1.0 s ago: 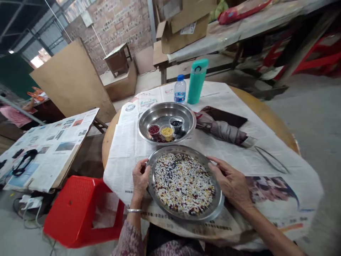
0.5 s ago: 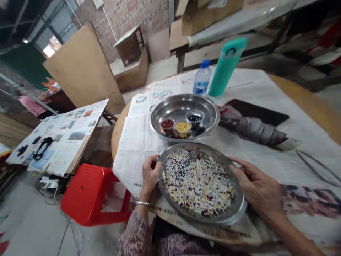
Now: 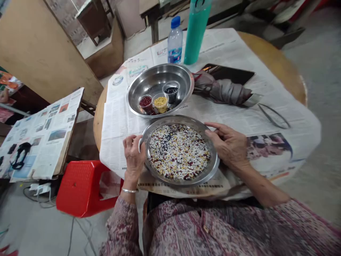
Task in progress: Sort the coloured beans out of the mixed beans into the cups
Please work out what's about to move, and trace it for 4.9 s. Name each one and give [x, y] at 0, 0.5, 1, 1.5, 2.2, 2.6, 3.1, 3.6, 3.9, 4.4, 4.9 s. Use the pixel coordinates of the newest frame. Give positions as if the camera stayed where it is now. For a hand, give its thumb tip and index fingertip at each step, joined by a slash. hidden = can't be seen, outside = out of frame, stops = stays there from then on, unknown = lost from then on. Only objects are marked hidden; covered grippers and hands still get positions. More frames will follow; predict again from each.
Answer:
left hand: [144, 143]/[145, 138] [198, 141]/[187, 130] [179, 155]/[185, 157] [191, 167]/[201, 164] [179, 154]/[185, 148] [167, 160]/[173, 164] [174, 158]/[179, 157] [178, 146]/[184, 145] [183, 162]/[188, 161] [187, 163]/[191, 148] [174, 153]/[179, 154]

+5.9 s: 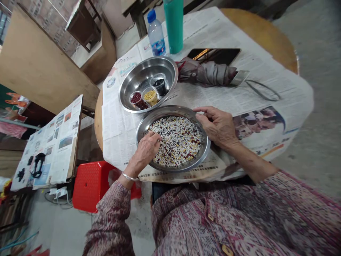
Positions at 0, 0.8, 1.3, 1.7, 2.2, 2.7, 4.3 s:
left hand: [158, 142]/[162, 141] [166, 140]/[167, 134] [189, 141]/[194, 137] [167, 149]/[161, 134] [172, 125]/[177, 121] [182, 128]/[181, 125] [158, 148]/[159, 150]

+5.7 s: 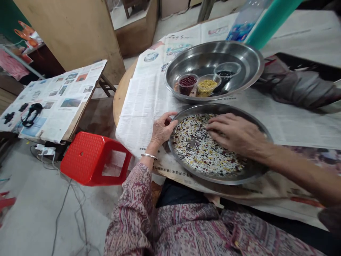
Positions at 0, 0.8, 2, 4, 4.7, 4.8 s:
right hand: [207, 132]/[203, 131] [186, 124]/[182, 123] [205, 156]/[198, 160] [199, 145]/[193, 145] [201, 123]/[199, 119] [189, 131]/[189, 124]

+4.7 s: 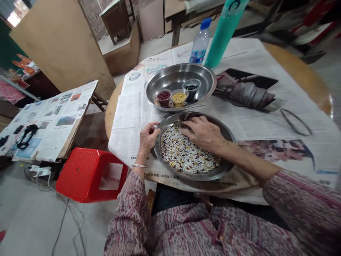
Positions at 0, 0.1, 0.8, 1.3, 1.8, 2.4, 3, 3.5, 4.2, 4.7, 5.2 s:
right hand: [181, 131]/[180, 127] [172, 138]/[172, 132] [199, 154]/[194, 158] [177, 150]/[174, 153] [190, 162]/[186, 166] [185, 149]/[179, 150] [173, 131]/[172, 128] [199, 161]/[197, 167] [175, 142]/[172, 139] [177, 163]/[174, 167] [194, 148]/[191, 143]

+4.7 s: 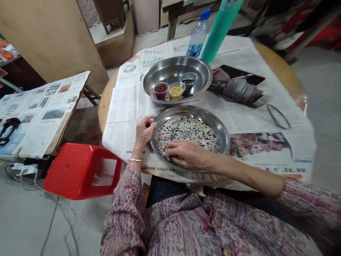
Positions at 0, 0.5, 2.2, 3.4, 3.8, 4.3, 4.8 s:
left hand: [156, 123]/[156, 118] [156, 123]/[156, 118] [208, 134]/[210, 118] [189, 131]/[189, 124] [204, 159]/[211, 158] [185, 133]/[183, 122] [191, 142]/[199, 145]
right hand: [173, 156]/[169, 160] [189, 141]/[186, 136] unknown

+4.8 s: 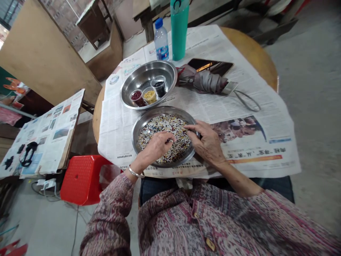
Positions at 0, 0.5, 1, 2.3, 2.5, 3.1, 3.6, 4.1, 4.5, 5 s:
left hand: [169, 142]/[175, 143] [159, 142]/[166, 143] [166, 143]/[173, 144] [177, 147]/[186, 147] [179, 135]/[183, 128] [170, 154]/[170, 139] [159, 129]/[156, 127] [167, 142]/[173, 138] [184, 143]/[186, 126] [158, 137]/[161, 134]
right hand: [188, 131]/[183, 129] [189, 132]/[183, 129] [189, 131]/[183, 129] [189, 131]/[183, 128] [191, 129]/[185, 125] [190, 130]/[184, 126] [189, 130]/[184, 127] [190, 129]/[184, 124] [193, 125]/[191, 115] [193, 125]/[190, 116]

